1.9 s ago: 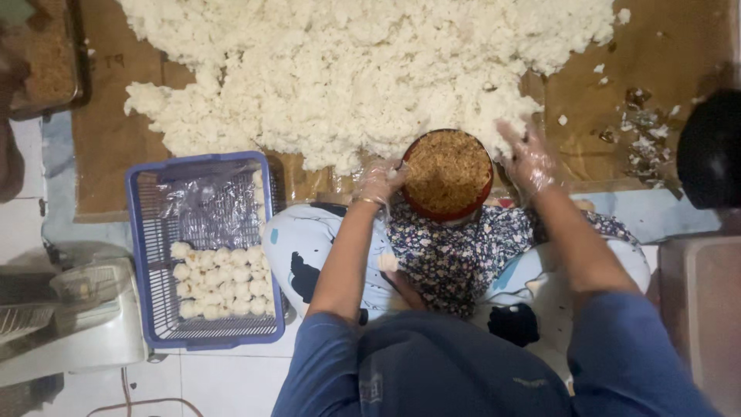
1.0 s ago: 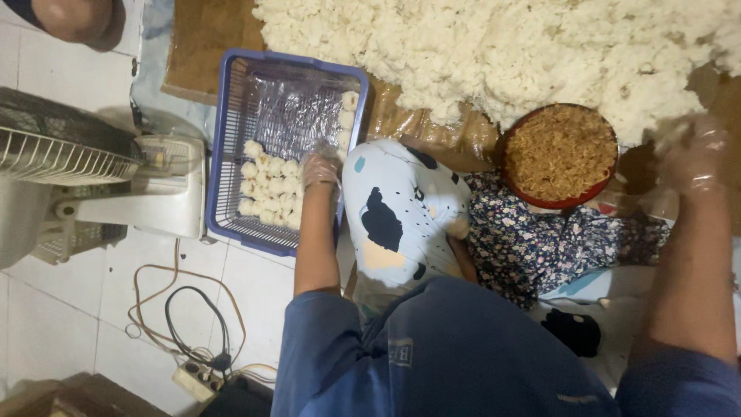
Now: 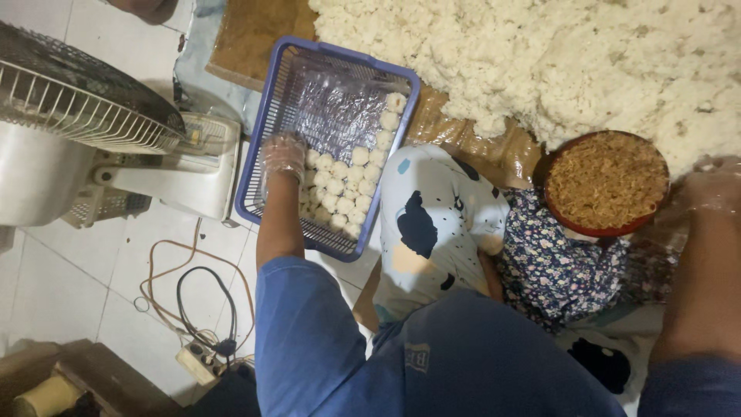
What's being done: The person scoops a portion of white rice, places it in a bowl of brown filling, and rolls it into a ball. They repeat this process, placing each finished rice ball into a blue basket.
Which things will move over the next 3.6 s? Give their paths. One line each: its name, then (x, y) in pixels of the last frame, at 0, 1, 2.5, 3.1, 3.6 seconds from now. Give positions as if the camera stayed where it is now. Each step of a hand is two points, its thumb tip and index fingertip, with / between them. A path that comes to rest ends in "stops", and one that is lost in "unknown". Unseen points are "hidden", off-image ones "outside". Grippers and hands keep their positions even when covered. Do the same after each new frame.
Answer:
white filled rice ball: hidden (613, 176) (598, 157) (610, 183) (600, 169)
left hand: (297, 140)/(292, 134) (569, 124)/(595, 133) (548, 112)/(584, 115) (569, 120)/(586, 129) (576, 126)/(569, 145)
right hand: (696, 171)/(709, 168) (592, 171)/(587, 155) (614, 174)/(610, 152) (573, 165)/(572, 156) (582, 138)/(583, 142)

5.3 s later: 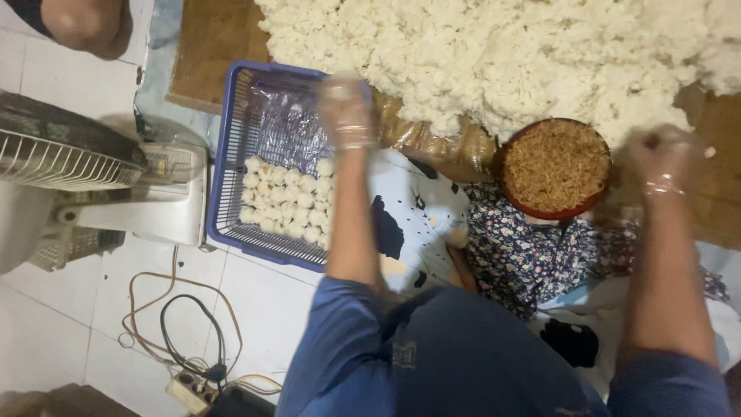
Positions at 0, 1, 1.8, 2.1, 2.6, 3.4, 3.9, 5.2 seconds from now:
white filled rice ball: hidden hidden (632, 148) (527, 138) (505, 136) (533, 147) (525, 142) (525, 155)
left hand: (359, 96)/(366, 97) (434, 88)/(427, 79) (511, 130)/(519, 122) (517, 111)/(543, 118) (514, 144)/(502, 122) (517, 131)/(533, 121) (513, 122)/(522, 122) (524, 113)/(529, 138)
right hand: (627, 136)/(634, 142) (616, 161)/(623, 147) (583, 182)/(613, 137) (507, 172)/(520, 133) (517, 179)/(528, 174) (541, 146)/(538, 135) (550, 158)/(547, 150) (513, 151)/(524, 132)

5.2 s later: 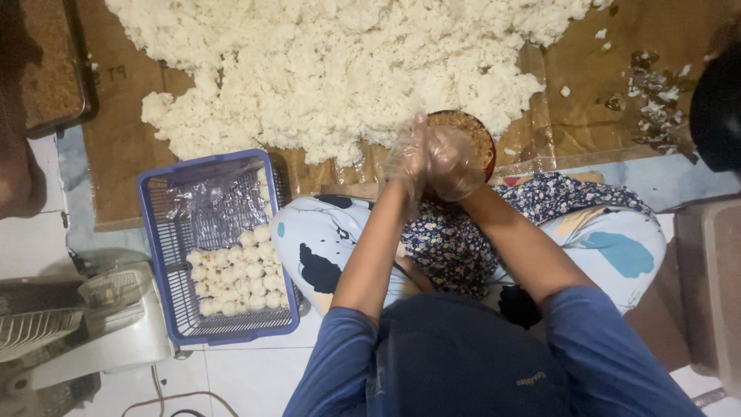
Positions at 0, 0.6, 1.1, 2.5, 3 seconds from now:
white filled rice ball: (426, 151) (431, 143) (438, 142) (233, 236) (233, 236)
portion of white rice: hidden hidden hidden (508, 96) (415, 146)
left hand: (417, 114)/(434, 133) (425, 117)/(423, 115) (432, 130)/(443, 128) (403, 115)/(406, 110) (391, 121)/(423, 121)
right hand: (415, 151)/(415, 133) (431, 138)/(426, 125) (510, 98)/(515, 70) (499, 107)/(495, 104) (416, 137)/(419, 124)

